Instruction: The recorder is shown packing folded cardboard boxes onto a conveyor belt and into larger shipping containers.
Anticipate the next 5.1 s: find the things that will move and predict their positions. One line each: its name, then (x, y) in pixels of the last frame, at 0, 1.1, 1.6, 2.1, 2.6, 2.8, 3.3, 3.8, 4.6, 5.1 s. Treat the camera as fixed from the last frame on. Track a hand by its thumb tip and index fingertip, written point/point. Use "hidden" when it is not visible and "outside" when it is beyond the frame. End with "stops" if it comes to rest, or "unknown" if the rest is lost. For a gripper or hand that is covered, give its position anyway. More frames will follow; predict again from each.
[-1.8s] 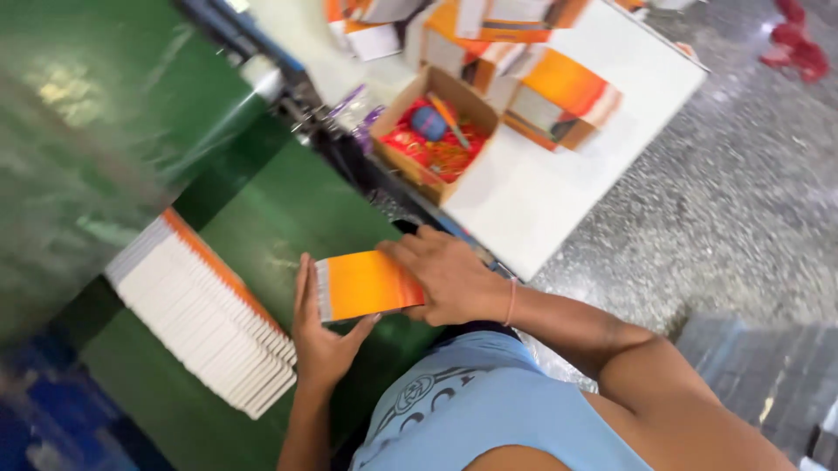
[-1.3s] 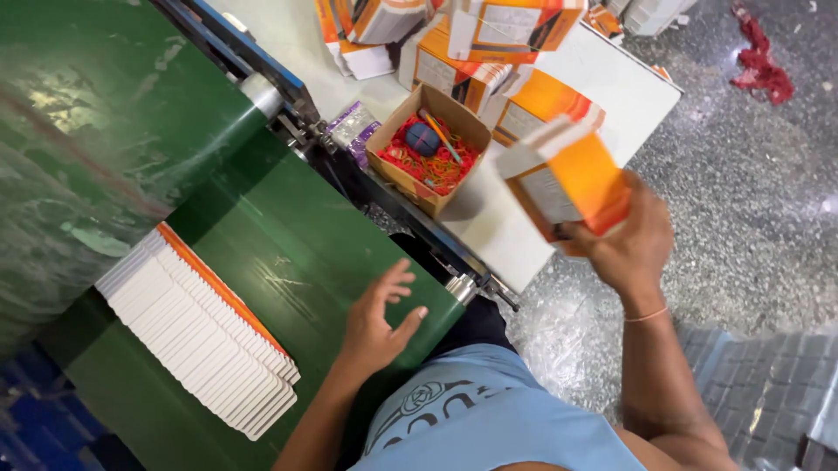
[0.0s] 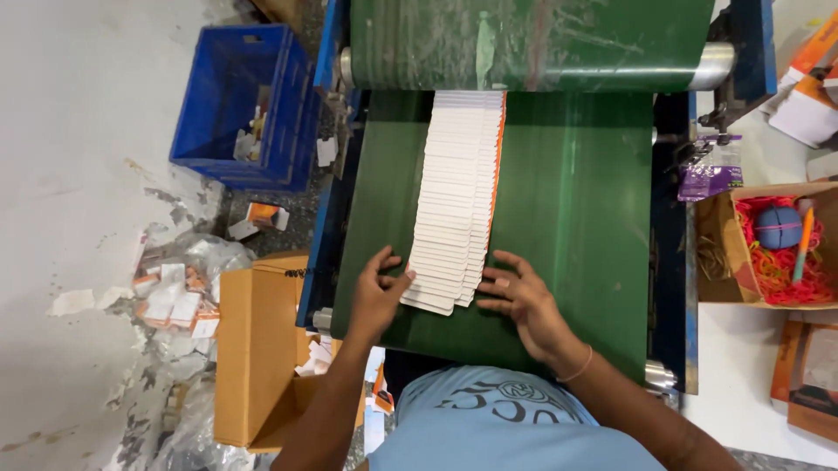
bundle of orange and white folded cartons: (456, 203) (473, 157) (471, 160) (468, 163) (470, 164) (470, 170) (473, 172) (471, 172) (471, 176) (471, 179)
left hand: (415, 275)/(390, 247) (458, 166)/(447, 135) (455, 173)/(443, 144) (453, 180)/(441, 149) (454, 188)/(436, 155) (454, 193)/(436, 157) (448, 192)/(437, 162) (449, 197)/(435, 165) (446, 209)/(433, 175) (444, 214)/(434, 180)
right hand: (505, 279)/(496, 254) (480, 173)/(520, 128) (475, 182)/(516, 137) (473, 190)/(512, 146) (471, 197)/(511, 153) (473, 201)/(512, 157) (473, 206)/(511, 162) (471, 211)/(511, 167) (469, 220)/(508, 176) (472, 228)/(509, 183)

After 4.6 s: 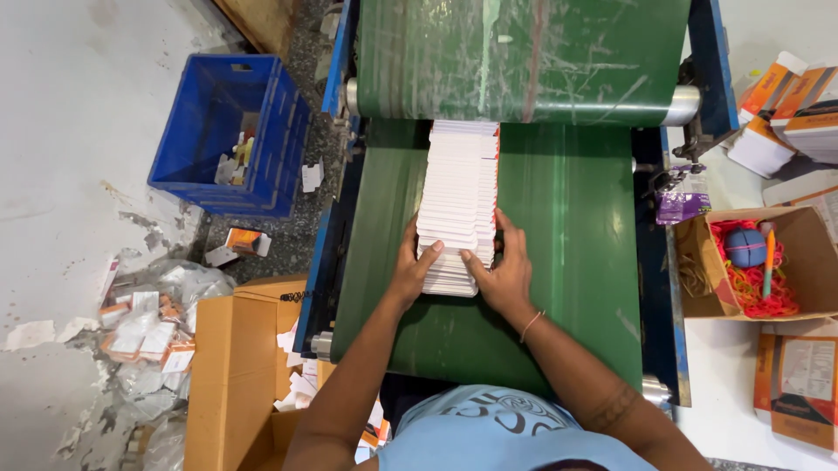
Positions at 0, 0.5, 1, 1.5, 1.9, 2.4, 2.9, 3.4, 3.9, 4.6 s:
bundle of orange and white folded cartons: (460, 209) (459, 212) (458, 229) (475, 290) (590, 167) (589, 172) (585, 170) (594, 187) (597, 182) (637, 342)
left hand: (441, 243)/(425, 211) (439, 248)/(426, 215) (435, 226)/(426, 205) (451, 346)/(445, 275) (553, 245)/(566, 150) (559, 237)/(561, 149) (567, 236)/(578, 151) (568, 268)/(570, 154) (568, 235)/(556, 182) (606, 277)/(605, 279)
right hand: (464, 253)/(498, 210) (467, 261)/(499, 217) (455, 210)/(467, 175) (496, 317)/(508, 264) (581, 237)/(646, 148) (581, 238)/(608, 159) (572, 234)/(596, 158) (563, 207)/(639, 138) (598, 201)/(649, 164) (658, 361)/(644, 321)

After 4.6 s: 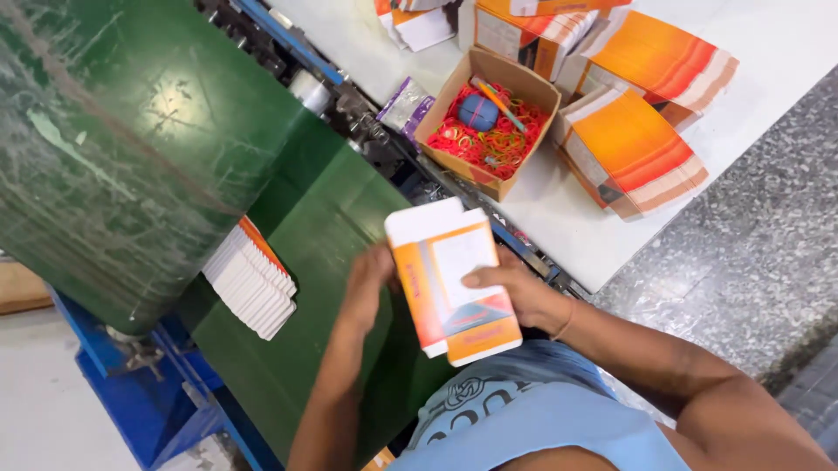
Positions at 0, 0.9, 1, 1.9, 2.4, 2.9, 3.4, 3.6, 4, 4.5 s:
bundle of orange and white folded cartons: (452, 281) (512, 293) (510, 295) (436, 319) (423, 337) (384, 370) (388, 281) (393, 267) (405, 281) (443, 259)
thin red rubber band: hidden hidden hidden hidden (299, 376) (333, 380) (365, 289) (372, 285) (407, 274) (448, 253)
left hand: (392, 258)/(405, 250) (461, 124)/(458, 130) (460, 136)/(459, 134) (417, 329)/(404, 312) (225, 398)/(252, 371) (322, 401)/(334, 360) (373, 365)/(350, 369) (359, 353)/(350, 363) (362, 339)/(349, 300) (376, 316)/(411, 282)
right hand: (467, 287)/(452, 253) (538, 296)/(506, 268) (534, 296)/(504, 270) (454, 312)/(425, 307) (441, 345)/(393, 316) (398, 386)/(354, 320) (389, 291)/(373, 283) (399, 277)/(383, 261) (418, 283)/(395, 271) (464, 259)/(433, 252)

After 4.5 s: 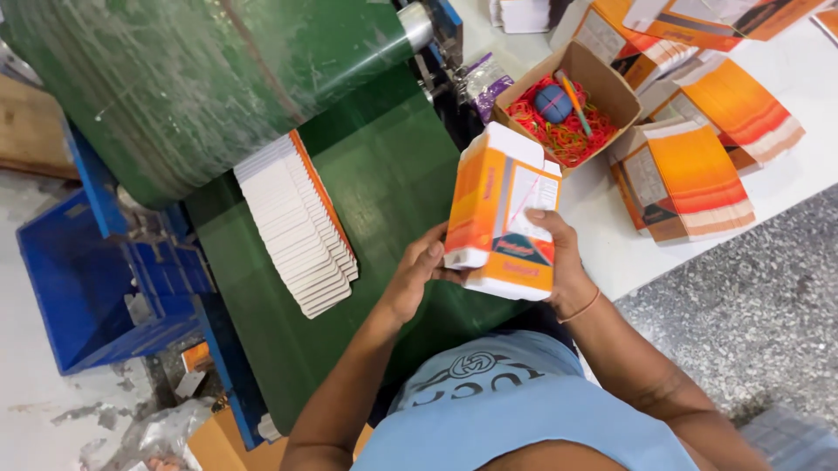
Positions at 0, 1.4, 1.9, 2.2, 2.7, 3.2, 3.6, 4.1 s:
bundle of orange and white folded cartons: (504, 213) (677, 177) (616, 218) stops
bundle of orange and white folded cartons: (297, 224) (297, 224) (297, 224) (297, 224) (323, 254) (313, 247) (308, 245) (303, 237)
left hand: (434, 244)/(464, 227) (537, 274)/(541, 254) (498, 288)/(502, 277) (328, 295)/(306, 282) (333, 296)/(319, 280) (328, 293)/(300, 268) (314, 291)/(280, 262) (288, 259)/(272, 241)
right hand: (535, 215)/(497, 204) (666, 225)/(724, 182) (497, 241)/(506, 209) (394, 267)/(386, 234) (350, 282)/(350, 261) (369, 255)/(375, 227) (335, 287)/(335, 270) (318, 251)/(319, 202)

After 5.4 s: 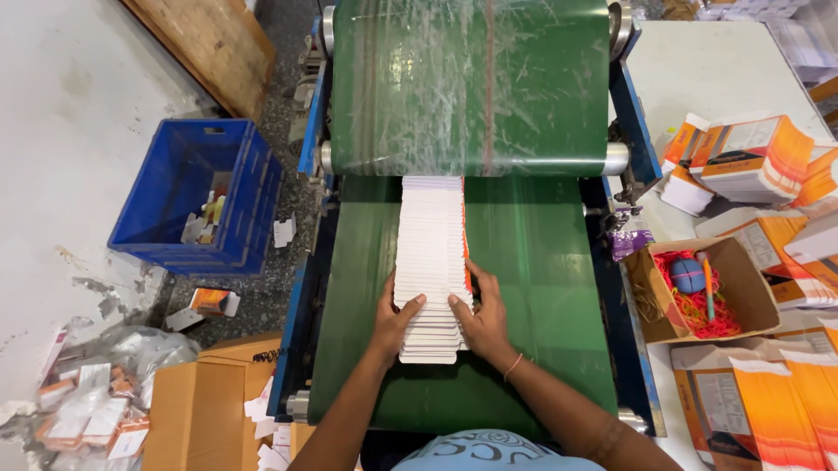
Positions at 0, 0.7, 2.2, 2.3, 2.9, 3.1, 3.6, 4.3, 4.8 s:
bundle of orange and white folded cartons: (432, 270) (434, 277) (429, 275) (440, 320) (512, 232) (531, 224) (537, 216) (535, 215) (536, 343)
left hand: (422, 297)/(408, 267) (423, 309)/(407, 278) (419, 290)/(400, 254) (422, 349)/(407, 298) (495, 315)/(498, 222) (525, 298)/(531, 211) (530, 276)/(521, 190) (531, 278)/(507, 212) (517, 339)/(522, 320)
right hand: (452, 297)/(468, 260) (452, 310)/(471, 272) (432, 266)/(438, 228) (451, 330)/(460, 280) (534, 293)/(556, 214) (530, 290)/(549, 218) (541, 272)/(556, 207) (529, 223)/(582, 185) (571, 356)/(560, 318)

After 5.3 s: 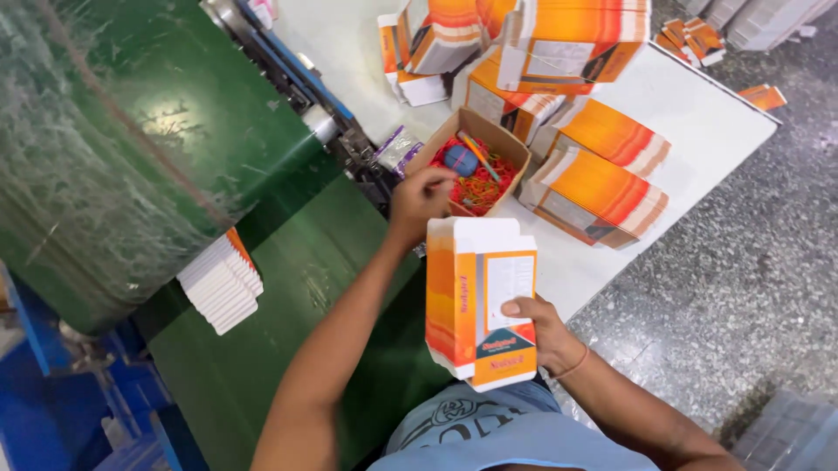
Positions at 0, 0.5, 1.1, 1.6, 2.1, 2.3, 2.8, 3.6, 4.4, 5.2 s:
bundle of orange and white folded cartons: (482, 302) (506, 318) (475, 313) (465, 342) (478, 294) (484, 259) (498, 263) (750, 71) (741, 97) hidden
left hand: (450, 184)/(449, 175) (480, 171)/(482, 169) (435, 310)/(434, 295) (338, 332)/(367, 259) (444, 327)/(439, 304) (455, 326)/(432, 324) (463, 316)/(439, 268) (513, 325)/(514, 309) (499, 334)/(502, 318) (246, 382)/(210, 383)
right hand: (509, 309)/(477, 287) (527, 331)/(497, 297) (499, 316)/(465, 295) (494, 364)/(452, 280) (492, 289)/(471, 262) (496, 263)/(472, 245) (503, 273)/(498, 237) (727, 96)/(823, 44) (571, 179)/(602, 150) (260, 329)/(275, 304)

